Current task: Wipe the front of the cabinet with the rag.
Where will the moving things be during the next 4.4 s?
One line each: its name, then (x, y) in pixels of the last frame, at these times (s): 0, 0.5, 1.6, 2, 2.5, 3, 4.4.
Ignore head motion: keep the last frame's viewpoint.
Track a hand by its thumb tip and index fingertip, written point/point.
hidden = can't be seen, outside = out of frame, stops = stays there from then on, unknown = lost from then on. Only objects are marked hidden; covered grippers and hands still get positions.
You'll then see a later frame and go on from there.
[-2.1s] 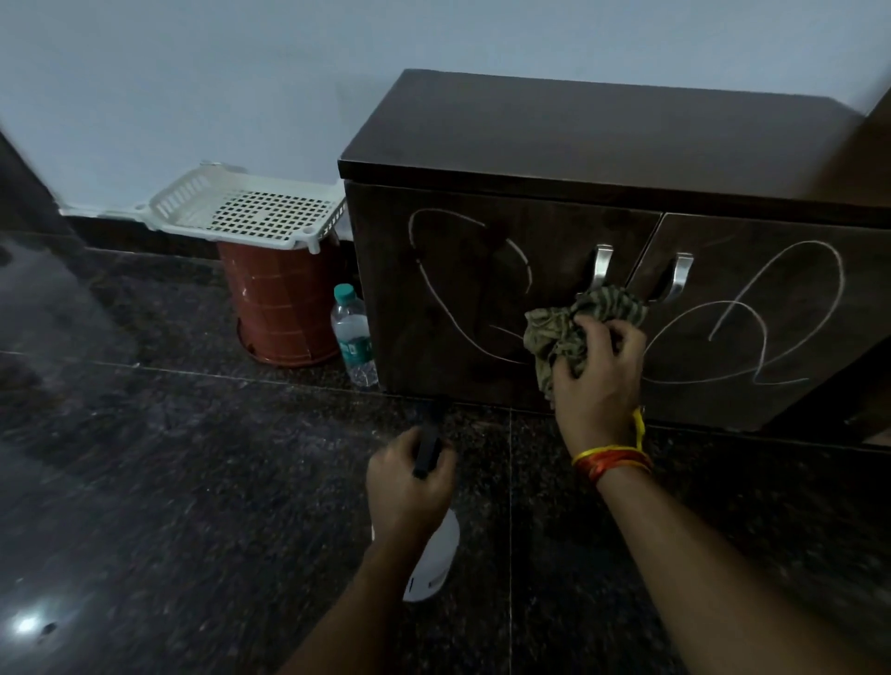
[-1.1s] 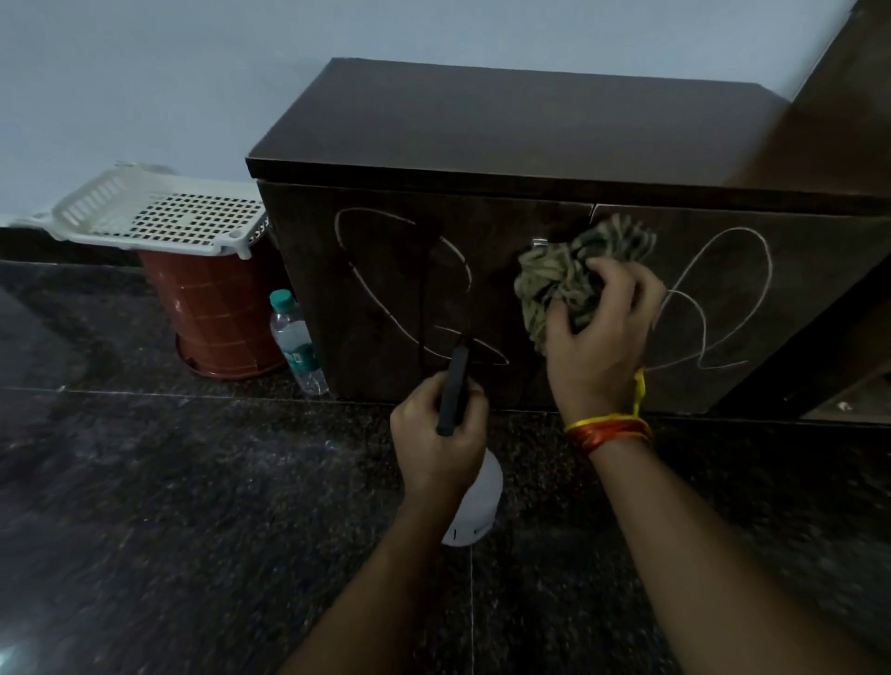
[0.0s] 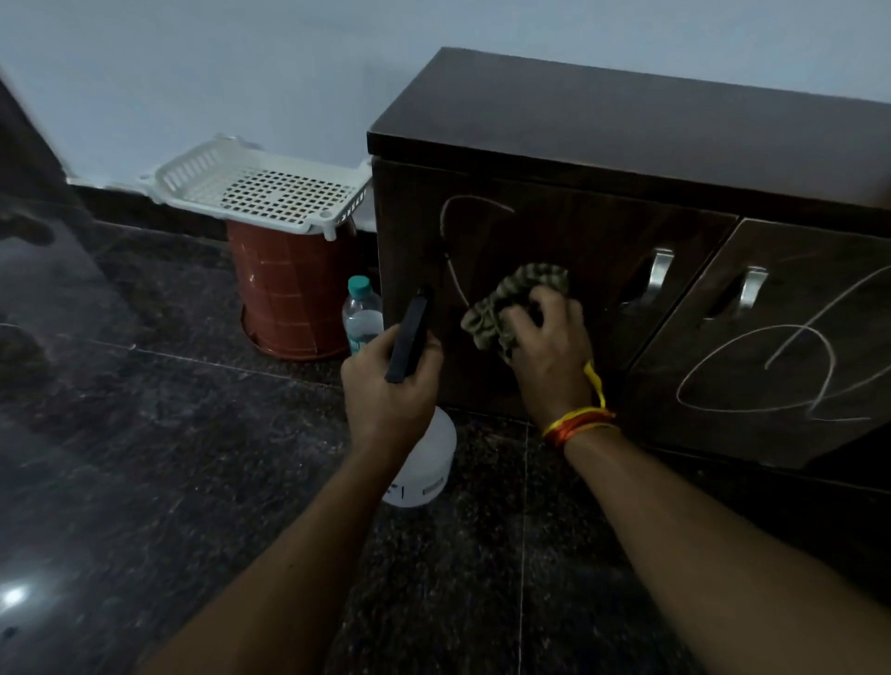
green striped rag: (504, 306) (467, 242) (402, 205) (409, 302) (394, 330) (397, 334) (412, 374)
white spray bottle with black nozzle: (420, 448) (392, 438) (373, 448) (359, 458) (358, 455) (366, 461) (379, 472)
left hand: (429, 332)/(418, 368) (401, 331)/(392, 361) (375, 342)/(367, 371) (360, 354)/(355, 387) (356, 355)/(350, 388) (366, 367)/(363, 397) (385, 364)/(376, 390)
right hand: (530, 330)/(516, 314) (494, 276)/(472, 251) (446, 230)/(416, 192) (445, 329)/(419, 302) (423, 361)/(403, 335) (428, 372)/(407, 339) (441, 404)/(424, 384)

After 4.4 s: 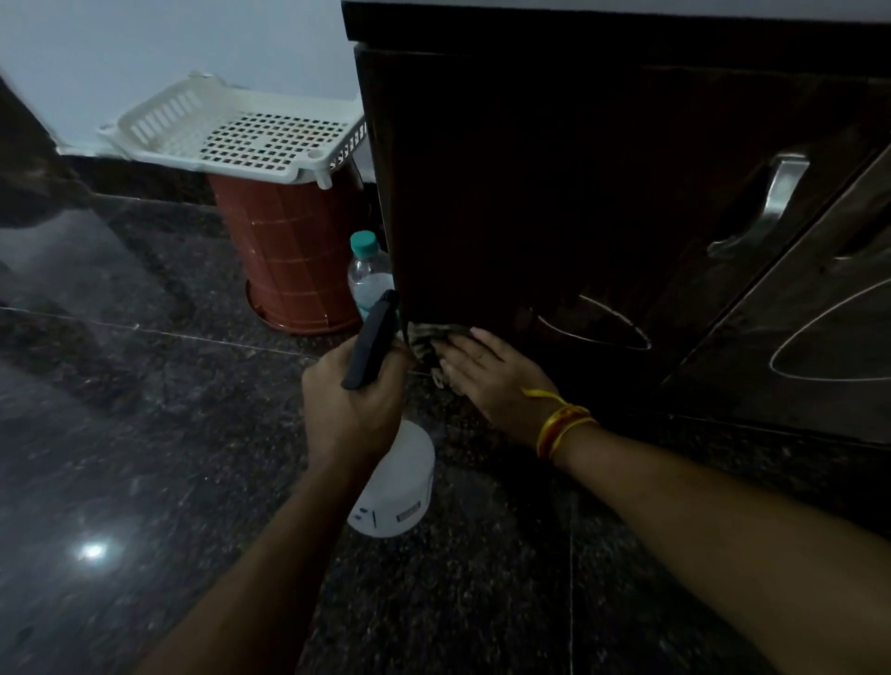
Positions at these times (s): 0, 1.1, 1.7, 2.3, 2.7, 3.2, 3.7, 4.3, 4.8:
green striped rag: (433, 345) (554, 351) (417, 355) (508, 350) (601, 287) (635, 352) (649, 345) (735, 276) (754, 221)
white spray bottle with black nozzle: (394, 470) (417, 513) (388, 510) (416, 511) (509, 493) (550, 464) (554, 470) (588, 454) (591, 451)
left hand: (395, 337)/(386, 369) (445, 374)/(417, 415) (414, 368)/(396, 392) (452, 365)/(426, 397) (530, 332)/(502, 367) (553, 308)/(545, 362) (560, 318)/(553, 376) (603, 284)/(576, 345) (606, 275)/(577, 332)
right hand: (468, 379)/(447, 357) (589, 395)/(565, 349) (443, 404)/(415, 367) (549, 393)/(520, 351) (636, 320)/(620, 281) (662, 371)/(677, 335) (667, 360)/(691, 333) (753, 300)/(822, 232) (744, 264)/(805, 207)

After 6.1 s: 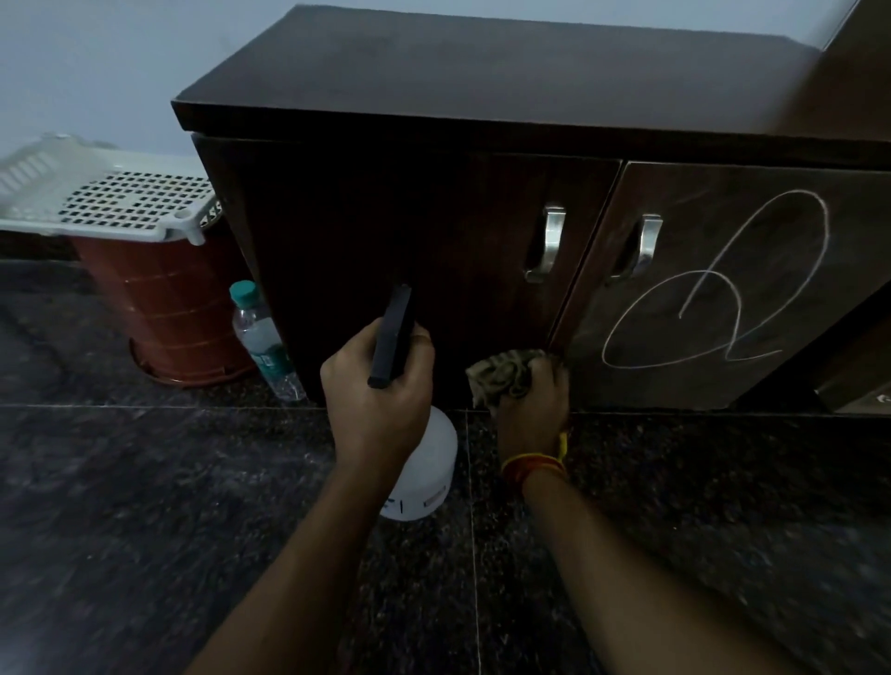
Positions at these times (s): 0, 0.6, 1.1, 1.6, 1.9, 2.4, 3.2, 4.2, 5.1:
green striped rag: (501, 376) (479, 394) (501, 378) (552, 323) (561, 326) (584, 255) (694, 184) (711, 271) (576, 377)
white spray bottle with black nozzle: (423, 457) (427, 453) (447, 459) (471, 462) (504, 479) (518, 459) (555, 466) (630, 535) (588, 530)
left hand: (415, 321)/(408, 370) (422, 326)/(413, 370) (445, 333)/(437, 374) (479, 330)/(471, 371) (511, 343)/(503, 389) (513, 321)/(501, 370) (559, 306)/(545, 360) (642, 394)/(637, 443) (583, 406)/(572, 446)
right hand: (522, 387)/(520, 373) (471, 387)/(470, 385) (508, 380)/(524, 369) (552, 335)/(577, 317) (562, 340)/(578, 317) (580, 288)/(581, 240) (721, 204)/(725, 165) (709, 303)/(728, 257) (591, 380)/(599, 370)

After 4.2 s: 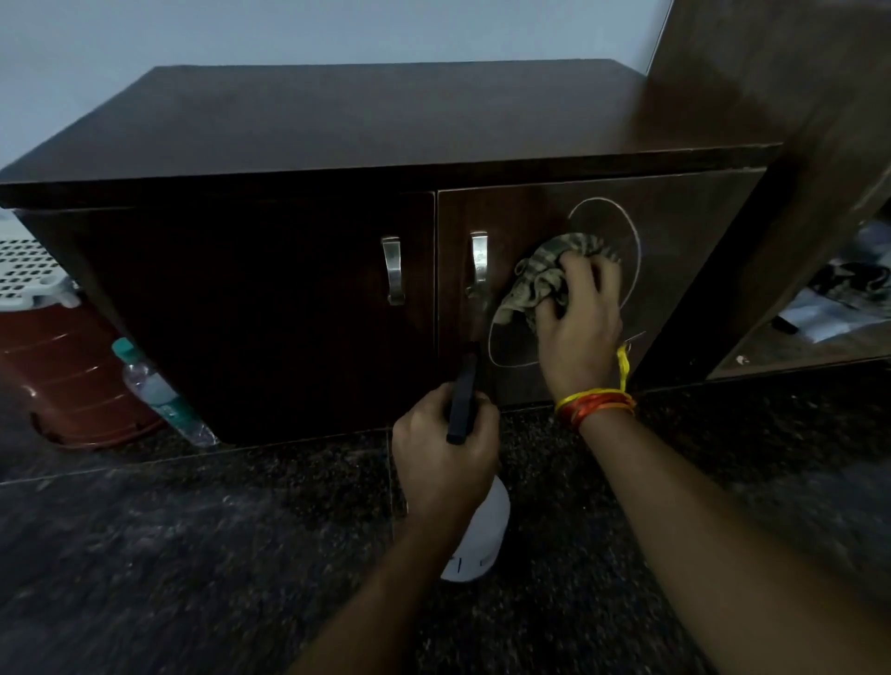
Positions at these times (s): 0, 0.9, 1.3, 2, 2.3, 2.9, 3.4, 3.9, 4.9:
green striped rag: (546, 273) (469, 381) (477, 332) (491, 402) (502, 394) (497, 393) (511, 373) (535, 302) (539, 233)
white spray bottle with black nozzle: (477, 520) (456, 523) (439, 494) (434, 485) (458, 484) (456, 467) (477, 475) (474, 454) (490, 447)
left hand: (483, 392)/(480, 436) (445, 409)/(441, 448) (425, 382)/(420, 421) (419, 373)/(415, 414) (443, 371)/(437, 414) (438, 361)/(435, 400) (465, 365)/(461, 404) (454, 336)/(448, 380) (472, 328)/(464, 373)
right hand: (550, 300)/(555, 259) (481, 382)/(490, 372) (473, 349)/(490, 323) (506, 400)/(509, 393) (510, 392)/(521, 389) (511, 386)/(520, 381) (520, 379)/(531, 369) (525, 330)/(536, 289) (532, 276)/(538, 228)

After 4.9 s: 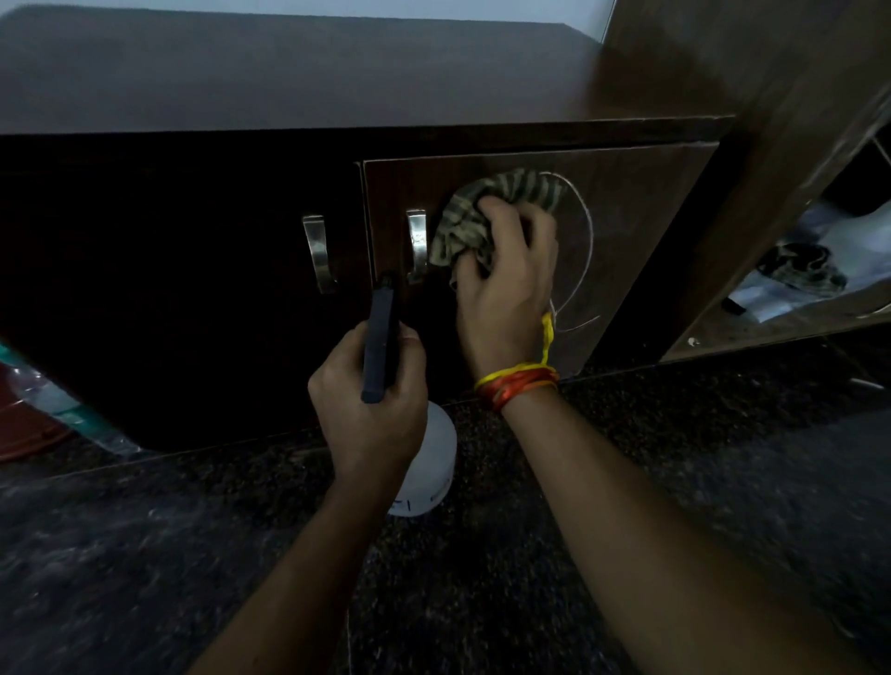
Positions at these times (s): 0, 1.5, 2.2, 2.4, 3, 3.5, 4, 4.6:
green striped rag: (480, 212) (558, 176) (532, 233) (528, 244) (517, 301) (502, 347) (477, 391) (523, 361)
white spray bottle with black nozzle: (426, 452) (431, 445) (461, 437) (456, 441) (446, 434) (432, 434) (429, 431) (457, 438)
left hand: (404, 320)/(397, 370) (410, 312)/(407, 364) (438, 319)/(436, 367) (436, 325)/(436, 368) (422, 321)/(422, 364) (407, 320)/(407, 354) (403, 320)/(406, 348) (437, 328)/(437, 369)
right hand: (474, 260)/(479, 205) (553, 210)/(573, 145) (528, 264)/(536, 223) (521, 275)/(528, 241) (510, 325)/(521, 299) (491, 361)/(505, 347) (493, 393)/(504, 381) (532, 359)/(535, 346)

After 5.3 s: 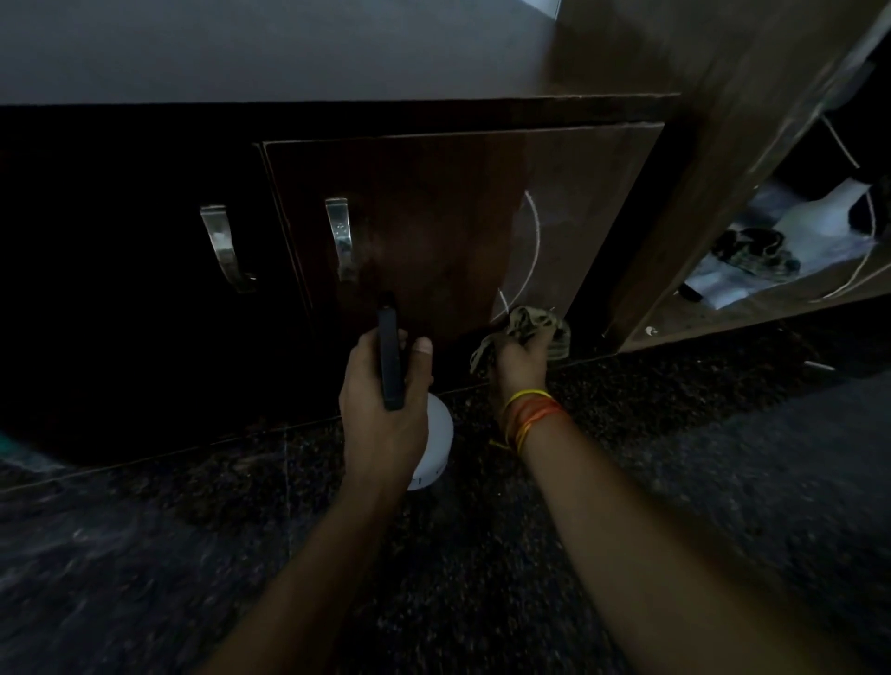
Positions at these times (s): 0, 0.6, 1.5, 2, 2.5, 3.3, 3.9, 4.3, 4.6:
green striped rag: (522, 328) (536, 325) (511, 338) (514, 272) (536, 226) (559, 220) (591, 242) (608, 169) (604, 208)
white spray bottle with black nozzle: (432, 436) (430, 428) (432, 429) (420, 421) (414, 414) (403, 418) (422, 420) (428, 413) (442, 403)
left hand: (426, 343)/(415, 337) (427, 344)/(413, 328) (423, 341)/(414, 327) (410, 330)/(397, 310) (404, 319)/(394, 303) (393, 322)/(386, 302) (410, 327)/(405, 307) (417, 321)/(410, 303) (440, 302)/(426, 284)
right hand: (498, 342)/(546, 320) (518, 341)/(561, 321) (487, 353)/(533, 332) (473, 326)/(505, 272) (516, 302)/(521, 226) (517, 288)/(544, 221) (562, 248)/(619, 228) (541, 216)/(590, 170) (546, 250)/(596, 206)

